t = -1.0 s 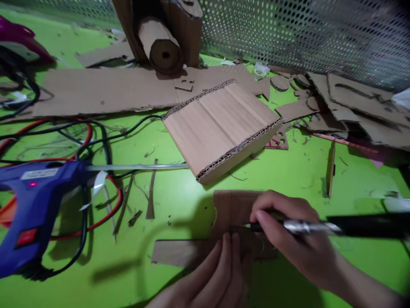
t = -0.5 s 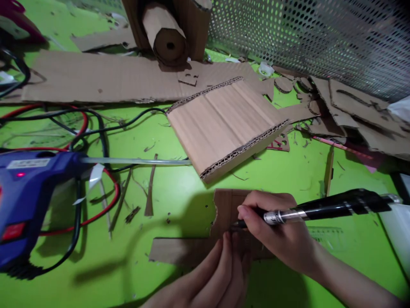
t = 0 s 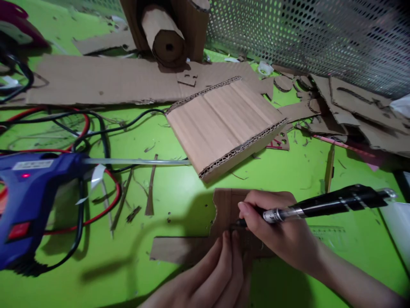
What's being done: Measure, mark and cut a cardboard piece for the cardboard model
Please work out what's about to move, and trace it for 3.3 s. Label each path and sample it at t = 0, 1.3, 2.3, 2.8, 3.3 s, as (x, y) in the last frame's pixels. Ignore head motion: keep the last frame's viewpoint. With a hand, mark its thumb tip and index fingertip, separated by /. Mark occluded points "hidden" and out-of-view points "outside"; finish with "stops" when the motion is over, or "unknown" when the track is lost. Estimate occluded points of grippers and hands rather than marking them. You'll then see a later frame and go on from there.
black and silver pen: (307, 209) outside (341, 235) (347, 240) (385, 229)
clear plastic ruler: (315, 237) (289, 239) hidden hidden (281, 237)
marked L-shaped cardboard piece: (228, 216) (238, 217) hidden hidden (239, 217)
left hand: (232, 282)/(247, 256) (233, 289)/(255, 246) unknown
right hand: (237, 204)/(260, 231) (366, 213)/(362, 218) (259, 216)/(277, 238) (268, 211)/(290, 238) (294, 199)/(308, 230)

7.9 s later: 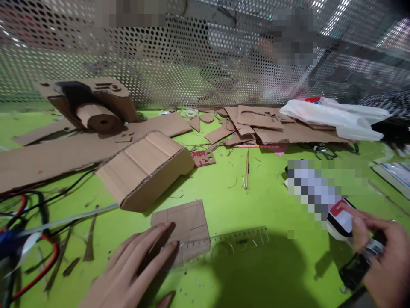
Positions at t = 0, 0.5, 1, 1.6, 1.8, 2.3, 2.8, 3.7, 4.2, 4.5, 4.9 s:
black and silver pen: hidden hidden (374, 247) (339, 220) (333, 219) (325, 206) (334, 212) (351, 223) (357, 230) (356, 234) (365, 242)

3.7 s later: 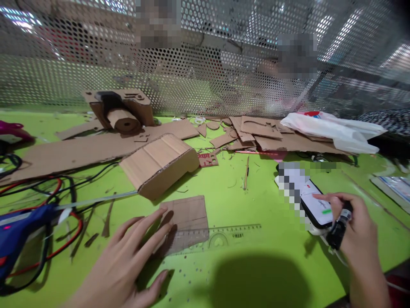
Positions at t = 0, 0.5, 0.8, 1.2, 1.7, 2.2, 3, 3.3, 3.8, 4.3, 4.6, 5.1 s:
black and silver pen: (340, 225) (345, 232) (344, 236) (353, 243) (345, 238) (344, 237) (361, 245) (360, 246) (342, 237) (341, 237) (342, 237) (348, 243)
right hand: (326, 197)/(325, 198) (332, 202)/(331, 205) (334, 205)/(332, 207) (345, 212)/(346, 215) (339, 207)/(338, 209) (337, 206)/(335, 206) (360, 210)/(357, 210) (360, 212)/(357, 212) (335, 207)/(333, 206) (335, 207)/(333, 206) (336, 208)/(332, 207) (343, 209)/(340, 208)

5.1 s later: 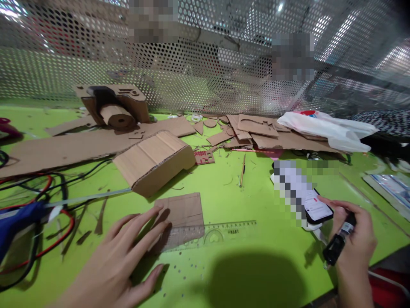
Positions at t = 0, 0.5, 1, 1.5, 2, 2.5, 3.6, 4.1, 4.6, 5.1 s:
black and silver pen: (340, 238) (337, 237) (348, 253) (334, 246) (336, 244) (333, 239) (335, 241) (218, 250) (214, 213) (224, 220)
clear plastic ruler: (209, 234) (210, 235) (210, 235) (209, 235) (209, 236) (210, 235) (209, 236) (207, 229) (204, 195) (215, 203)
marked L-shaped cardboard piece: (181, 218) (182, 219) (182, 218) (181, 219) (181, 219) (182, 219) (182, 219) (176, 220) (175, 230) (171, 239)
left hand: (156, 259)/(169, 223) (156, 257)/(169, 222) (156, 260)/(169, 223) (155, 261)/(170, 222) (156, 257)/(170, 222) (156, 256)/(170, 222) (157, 257)/(169, 223) (143, 256)/(154, 230) (136, 252)/(150, 252) (126, 229)/(146, 226)
right hand: (335, 205)/(332, 204) (331, 206)/(327, 204) (345, 216)/(343, 214) (331, 212)/(326, 209) (334, 211)/(330, 207) (332, 210)/(329, 204) (331, 208)/(331, 202) (216, 245)/(207, 244) (208, 205)/(209, 201) (216, 207)/(217, 211)

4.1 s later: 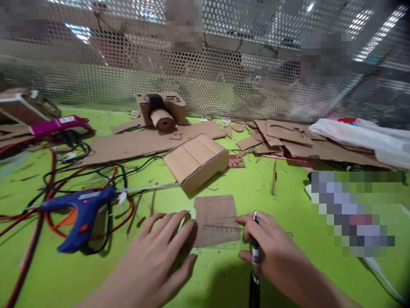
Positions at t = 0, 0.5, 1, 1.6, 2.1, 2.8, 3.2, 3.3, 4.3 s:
black and silver pen: (255, 257) (251, 218) (261, 227) (261, 237) (262, 243) (263, 237) (261, 221) (261, 221) (266, 235)
clear plastic ruler: (242, 233) (240, 199) (251, 208) (253, 212) (251, 217) (250, 214) (252, 200) (252, 200) (250, 215)
marked L-shaped cardboard piece: (215, 220) (216, 229) (212, 237) (212, 233) (208, 216) (211, 221) (207, 220) (207, 219) (223, 226)
left hand: (189, 248)/(198, 225) (185, 243)/(195, 246) (176, 221)/(189, 221) (196, 272)/(205, 253) (185, 244)/(202, 234) (195, 233)/(200, 211) (210, 255)/(217, 249) (208, 257)/(216, 254) (189, 252)/(203, 234)
right hand: (251, 251)/(244, 249) (243, 209)/(247, 206) (252, 213)/(253, 217) (259, 222)/(252, 225) (261, 227)/(250, 229) (260, 218)/(253, 224) (258, 205)/(254, 210) (259, 205)/(254, 211) (266, 220)/(251, 225)

